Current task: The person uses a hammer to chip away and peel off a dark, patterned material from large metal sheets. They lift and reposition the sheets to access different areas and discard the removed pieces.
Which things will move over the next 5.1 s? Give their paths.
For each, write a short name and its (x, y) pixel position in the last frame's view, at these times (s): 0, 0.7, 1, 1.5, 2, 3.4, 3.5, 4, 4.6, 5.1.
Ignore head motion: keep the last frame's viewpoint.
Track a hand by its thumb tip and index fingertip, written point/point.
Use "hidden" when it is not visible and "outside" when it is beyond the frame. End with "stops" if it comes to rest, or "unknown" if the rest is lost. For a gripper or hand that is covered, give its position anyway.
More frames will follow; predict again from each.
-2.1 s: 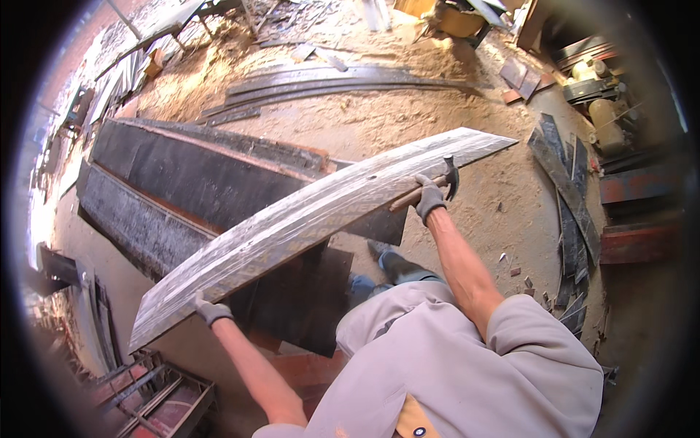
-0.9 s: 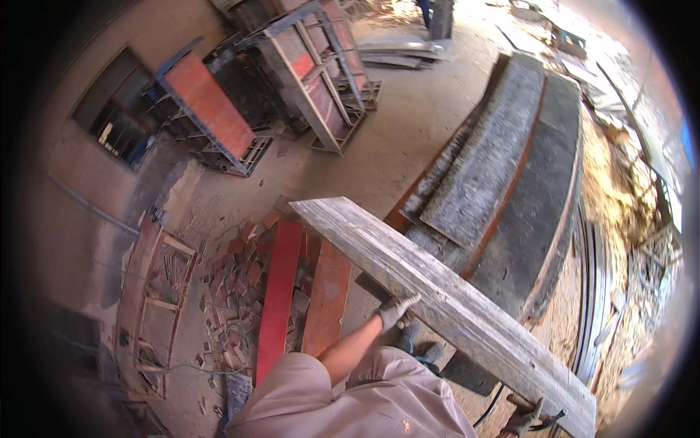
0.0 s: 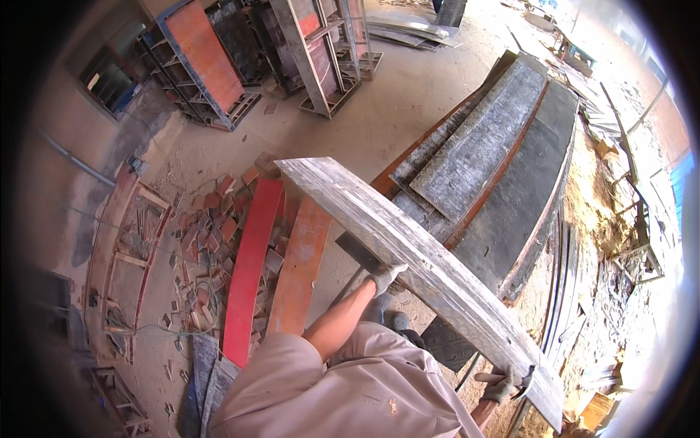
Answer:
claw hammer with wooden handle: (510, 380) (494, 381) (452, 355) (309, 291) (273, 213) (296, 78) (304, 72) (335, 54) (394, 142) (305, 229)
long whitish-gray weathered board: (437, 274) (344, 313) (320, 333) (275, 298) (239, 251) (234, 74) (220, 51) (285, 6) (293, 16) (300, 38)
left hand: (407, 264)/(408, 270) (317, 322)/(322, 315) (263, 347)/(265, 349) (205, 336)/(209, 339) (184, 310)/(189, 313) (260, 45)/(258, 52) (275, 33)/(272, 40) (315, 18)/(313, 24) (319, 17)/(312, 26) (311, 88)/(305, 93)
right hand: (511, 368)/(510, 366) (488, 371)/(485, 372) (435, 352)/(436, 352) (293, 296)/(300, 295) (261, 222)/(264, 226) (288, 80)/(289, 82) (297, 73)/(297, 74) (330, 52)/(330, 55) (387, 138)/(384, 142) (305, 222)/(301, 225)

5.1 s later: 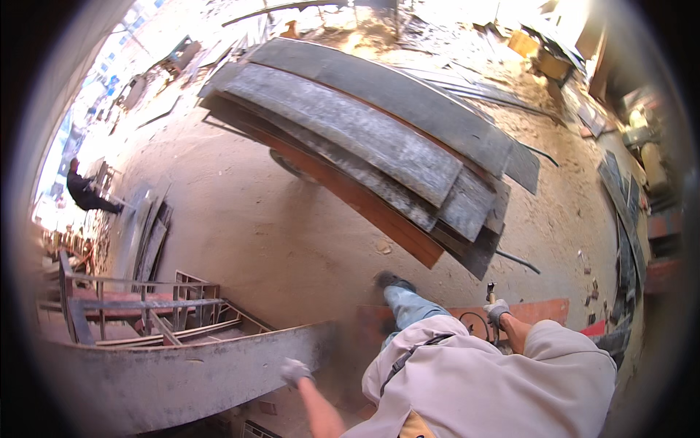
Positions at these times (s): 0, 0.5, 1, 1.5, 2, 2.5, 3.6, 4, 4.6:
claw hammer with wooden handle: (492, 303) (493, 274) (527, 295) (541, 297) (575, 250) (590, 297) (608, 207) (590, 173) (556, 167)
dark board with yellow MARINEPLEX lettering and gray back: (345, 126) (345, 126) (345, 141) (349, 148) (449, 136) (385, 173) (385, 173) (467, 155) (470, 168)
left hand: (286, 354)/(293, 362) (370, 342)/(364, 346) (416, 204)/(413, 210) (429, 186)/(425, 199) (581, 174)/(578, 173) (471, 235)/(474, 241) (531, 220)/(525, 232) (522, 213)/(516, 227) (516, 214)/(523, 223)
right hand: (486, 307)/(487, 310) (487, 278)/(491, 283) (521, 294)/(522, 301) (535, 297)/(534, 301) (569, 248)/(571, 256) (586, 297)/(586, 303) (606, 209)/(606, 212) (587, 171)/(586, 179) (552, 168)/(554, 171)

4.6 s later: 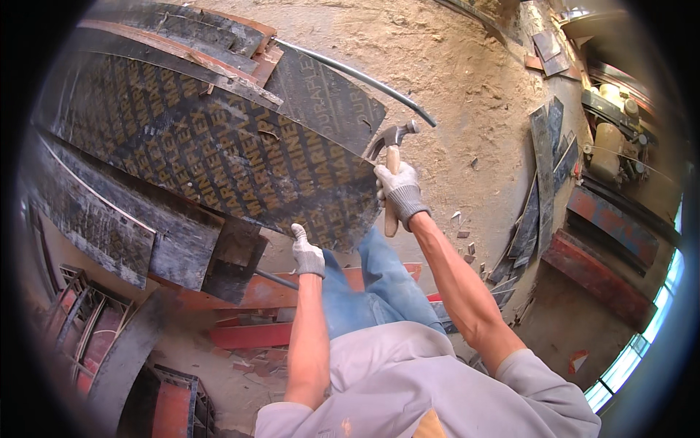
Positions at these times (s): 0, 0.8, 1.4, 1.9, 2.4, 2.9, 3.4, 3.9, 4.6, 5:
claw hammer with wooden handle: (393, 164) (375, 177) (365, 187) (405, 172) (386, 170) (409, 206) (379, 234) (363, 257) (348, 225) (288, 252)
dark board with yellow MARINEPLEX lettering and gray back: (213, 142) (214, 146) (197, 139) (207, 148) (213, 145) (216, 144) (223, 153) (234, 155) (216, 143) (215, 138)
left hand: (289, 225)/(307, 232) (290, 226)/(309, 238) (295, 223)/(315, 235) (321, 231)/(336, 229) (320, 230)/(335, 228) (315, 238)/(338, 226) (305, 229)/(324, 223) (323, 224)/(341, 219) (267, 218)/(288, 208) (267, 200)/(288, 211)
right hand: (376, 167)/(381, 174) (363, 183)/(375, 185) (350, 186)/(359, 191) (392, 180)/(402, 172) (384, 180)/(394, 171) (403, 213)/(404, 205) (370, 241)/(377, 240) (351, 255)/(357, 248) (334, 235)/(334, 249) (277, 256)/(275, 271)

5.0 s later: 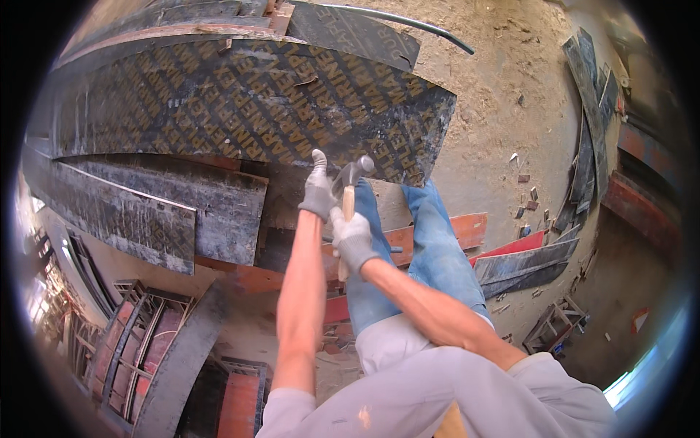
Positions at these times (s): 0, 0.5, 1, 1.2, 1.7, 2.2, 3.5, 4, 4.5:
claw hammer with wooden handle: (348, 200) (367, 179) (390, 190) (421, 183) (415, 199) (403, 210) (448, 201) (433, 217) (464, 211)
dark board with yellow MARINEPLEX lettering and gray back: (246, 101) (247, 103) (249, 104) (241, 100) (248, 103) (250, 105) (264, 112) (262, 110) (267, 102)
left hand: (315, 151)/(340, 162) (314, 151)/(338, 162) (317, 151)/(338, 153) (321, 153)/(344, 154) (317, 154)/(341, 159) (323, 154)/(342, 160) (375, 169)/(392, 169) (382, 175)/(394, 178) (399, 180)/(411, 175)
right hand: (335, 206)/(335, 224) (351, 191)/(353, 202) (382, 210)/(392, 212) (407, 212)/(411, 210) (395, 203)/(402, 184) (393, 218)/(391, 206) (442, 215)/(443, 208) (443, 234)/(447, 230) (464, 228)/(468, 220)

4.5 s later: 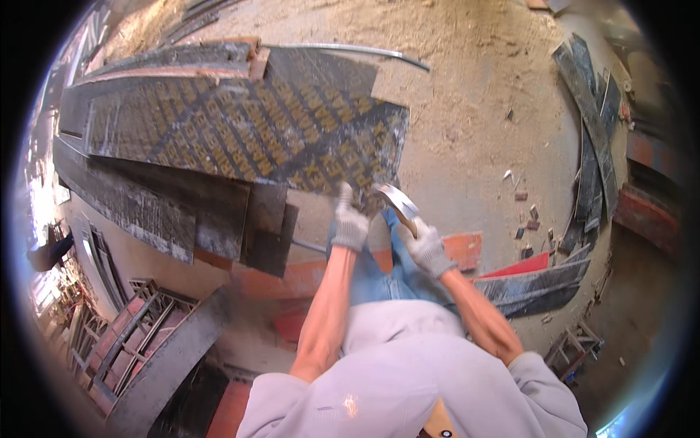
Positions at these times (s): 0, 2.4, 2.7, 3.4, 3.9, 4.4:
claw hammer with wooden handle: (404, 212) (491, 172) (514, 190) (584, 91) (350, 61) (303, 55)
dark board with yellow MARINEPLEX lettering and gray back: (241, 129) (146, 155) (200, 136) (318, 123) (206, 127) (266, 100)
left hand: (344, 187)/(360, 184) (287, 213)/(280, 207) (180, 187)/(206, 168) (330, 160)/(326, 154) (200, 136)/(176, 138) (197, 154)/(178, 153)
right hand: (402, 228)/(412, 222) (444, 193)/(435, 168) (484, 197)/(479, 189) (570, 95)/(573, 97) (335, 89)/(350, 90) (296, 63)/(304, 66)

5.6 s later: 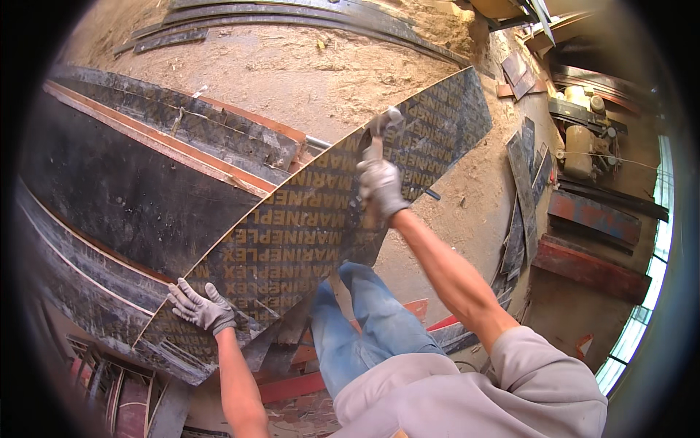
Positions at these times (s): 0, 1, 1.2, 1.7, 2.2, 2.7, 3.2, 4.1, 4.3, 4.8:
claw hammer with wooden handle: (376, 151) (384, 163) (391, 168) (413, 260) (399, 299) (406, 287) (366, 266) (373, 342) (381, 342) (368, 330)
dark board with yellow MARINEPLEX lettering and gray back: (323, 214) (320, 216) (315, 225) (269, 249) (263, 309) (326, 232) (321, 236) (321, 243) (324, 245) (324, 237)
left hand: (207, 282)/(178, 278) (207, 282)/(177, 279) (208, 281)/(179, 276) (161, 362)/(149, 380) (204, 402)/(214, 393) (286, 315)/(291, 308) (296, 320)/(304, 309) (306, 330)/(305, 312) (326, 332)/(286, 327) (301, 320)/(302, 310)
right hand: (373, 153)/(368, 168) (380, 167)/(388, 166) (376, 174)/(385, 176) (401, 263)/(409, 273) (400, 300)/(394, 303) (395, 296)/(399, 294) (357, 275)/(360, 280) (368, 348)/(377, 354) (374, 348)/(378, 352) (360, 336)/(363, 340)

